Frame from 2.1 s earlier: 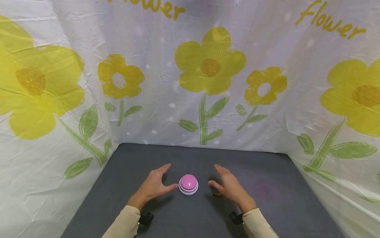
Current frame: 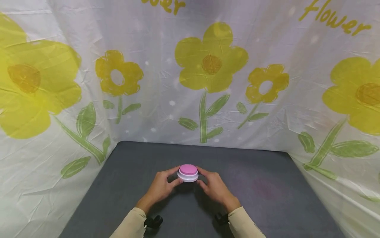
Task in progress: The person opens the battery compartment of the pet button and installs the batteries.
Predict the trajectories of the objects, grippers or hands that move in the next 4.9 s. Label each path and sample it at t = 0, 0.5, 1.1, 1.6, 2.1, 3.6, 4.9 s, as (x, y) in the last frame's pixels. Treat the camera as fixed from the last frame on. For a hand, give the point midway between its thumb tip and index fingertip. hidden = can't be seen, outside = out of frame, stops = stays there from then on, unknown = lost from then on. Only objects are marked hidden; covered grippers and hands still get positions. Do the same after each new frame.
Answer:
pink and white pet button: (188, 173) (187, 170) (186, 173) (187, 177) (187, 184) (185, 186) (185, 187)
white battery cover: hidden hidden (187, 168) (187, 173) (187, 179) stops
left hand: (179, 173) (176, 166) (176, 168) (177, 175) (176, 182) (176, 185) (176, 185)
right hand: (193, 174) (191, 172) (191, 174) (190, 181) (191, 188) (184, 179) (181, 180)

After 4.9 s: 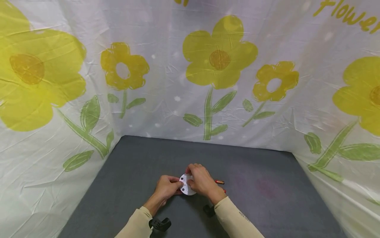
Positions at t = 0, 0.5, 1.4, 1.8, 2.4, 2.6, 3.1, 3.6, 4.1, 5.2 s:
white battery cover: (189, 178) (189, 179) (195, 172) (215, 165) (240, 176) (243, 182) (244, 184) (246, 187) stops
right hand: (184, 177) (183, 178) (192, 168) (211, 161) (237, 173) (240, 178) (242, 181) (238, 175) (229, 173) (215, 181)

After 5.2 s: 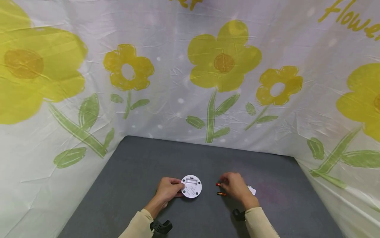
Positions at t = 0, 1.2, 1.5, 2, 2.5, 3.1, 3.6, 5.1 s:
orange and black battery: (220, 184) (217, 178) (212, 175) (202, 174) (194, 177) (192, 180) stops
right hand: (217, 184) (214, 179) (209, 176) (198, 175) (193, 177) (190, 179) (188, 179) (193, 178)

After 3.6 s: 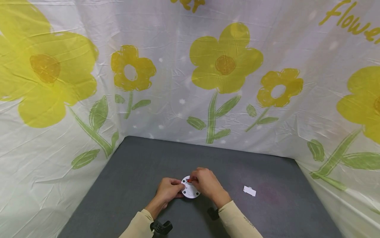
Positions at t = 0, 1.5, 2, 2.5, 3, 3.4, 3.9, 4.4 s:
right hand: (189, 180) (193, 178) (193, 182) (194, 182) (194, 183) (194, 182) (201, 177) (211, 180)

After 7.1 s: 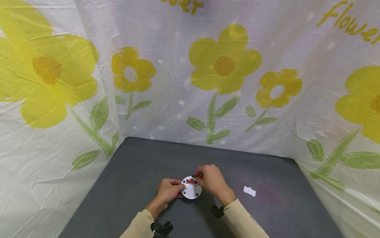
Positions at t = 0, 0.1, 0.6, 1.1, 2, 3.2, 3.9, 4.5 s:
orange and black battery: (195, 177) (193, 177) (189, 181) (189, 183) stops
right hand: (193, 177) (191, 178) (187, 181) (187, 183) (194, 180) (188, 183) (191, 179) (210, 174)

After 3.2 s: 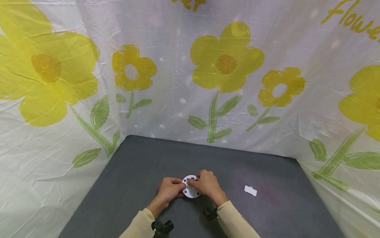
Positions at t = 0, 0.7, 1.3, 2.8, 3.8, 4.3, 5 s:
white battery cover: (251, 190) (251, 190) (251, 190) (248, 189) (243, 183) (230, 174) (208, 173)
right hand: (189, 182) (192, 179) (211, 173) (245, 188) (240, 184) (226, 177) (206, 175)

